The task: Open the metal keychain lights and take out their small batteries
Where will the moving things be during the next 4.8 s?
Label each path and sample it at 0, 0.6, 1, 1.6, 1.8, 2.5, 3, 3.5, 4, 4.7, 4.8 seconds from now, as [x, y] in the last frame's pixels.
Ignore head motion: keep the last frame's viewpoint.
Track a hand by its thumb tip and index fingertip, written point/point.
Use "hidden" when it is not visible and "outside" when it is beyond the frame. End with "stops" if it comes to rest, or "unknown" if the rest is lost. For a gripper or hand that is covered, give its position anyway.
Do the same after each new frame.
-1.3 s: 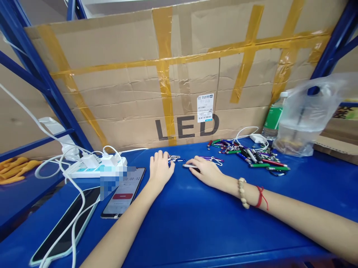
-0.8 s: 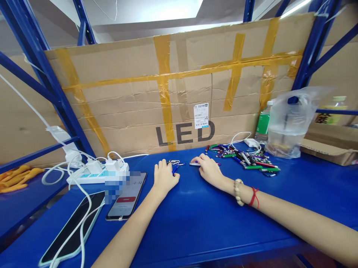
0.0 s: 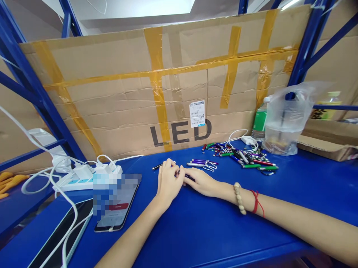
blue keychain light: [187, 176] [186, 190] [182, 210] [176, 207] [176, 204] [177, 196] [180, 194] [180, 191] [188, 172] stops
left hand: [181, 166]/[179, 178] [183, 169]/[187, 163] [189, 176]/[192, 166] [194, 178]/[195, 165] [195, 181]/[198, 169] [195, 180]/[198, 168] [195, 181]/[200, 171] [197, 177]/[199, 166] [173, 157]/[185, 157] [176, 158]/[191, 163] [178, 160]/[193, 164]
right hand: [181, 178]/[179, 180] [184, 194]/[184, 193] [178, 222]/[179, 214] [175, 212]/[169, 210] [174, 210]/[166, 207] [175, 193]/[169, 200] [173, 195]/[170, 199] [175, 200]/[169, 191] [186, 171]/[179, 171] [185, 174]/[180, 170] [184, 176]/[181, 174]

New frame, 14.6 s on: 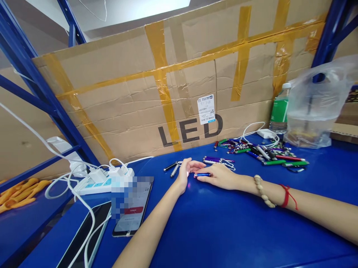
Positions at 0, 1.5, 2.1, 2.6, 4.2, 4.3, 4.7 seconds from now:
blue keychain light: [203, 175] [202, 177] [203, 177] [201, 177] hidden hidden [212, 165]
silver keychain light: [175, 170] [175, 170] [175, 170] [175, 170] [200, 183] [197, 185] [194, 178]
left hand: [191, 158]/[205, 167] [190, 159]/[206, 165] [191, 159]/[207, 166] [191, 159]/[206, 167] [197, 162]/[197, 163] unknown
right hand: [198, 178]/[193, 176] [199, 180]/[193, 175] [199, 181]/[194, 178] [200, 182]/[193, 178] [199, 190]/[196, 185] [197, 189]/[196, 187] [200, 179]/[194, 180]

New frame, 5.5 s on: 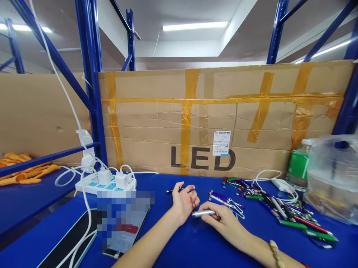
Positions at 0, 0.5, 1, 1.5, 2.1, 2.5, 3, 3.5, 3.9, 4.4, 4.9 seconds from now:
silver keychain light: [202, 213] [205, 206] [206, 208] [208, 207] [209, 207] [208, 207] [208, 207] [208, 207] [207, 209] [211, 206] [209, 205]
right hand: [200, 214]/[198, 215] [202, 206]/[198, 210] [202, 208]/[197, 209] [202, 208]/[197, 209] [202, 207]/[197, 210] [203, 206]/[198, 209] [203, 206]/[197, 209] [203, 206]/[199, 212] [201, 210]/[200, 215] [203, 205]/[199, 207] [203, 204]/[198, 204]

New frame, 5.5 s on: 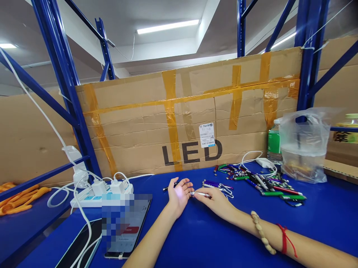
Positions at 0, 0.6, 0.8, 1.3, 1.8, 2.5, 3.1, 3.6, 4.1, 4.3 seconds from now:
silver keychain light: [200, 194] [203, 196] [203, 195] [203, 195] [201, 193] [203, 201] hidden hidden hidden hidden
black keychain light: [168, 188] [168, 188] [168, 188] [168, 188] [168, 188] [170, 186] [172, 184] [185, 189] stops
left hand: [180, 177]/[188, 180] [179, 177]/[188, 180] [179, 177]/[188, 180] [180, 177]/[188, 180] [179, 177]/[188, 180] [183, 187]/[184, 184] [177, 190]/[171, 190] [191, 189]/[187, 197] [181, 176]/[181, 193] [181, 175]/[181, 192]
right hand: [195, 193]/[194, 200] [194, 195]/[196, 202] [195, 194]/[196, 201] [195, 194]/[195, 199] [196, 192]/[195, 198] [200, 198]/[205, 201] [205, 196]/[199, 195] [199, 201]/[187, 192] [196, 201]/[185, 188] [196, 197]/[186, 186]

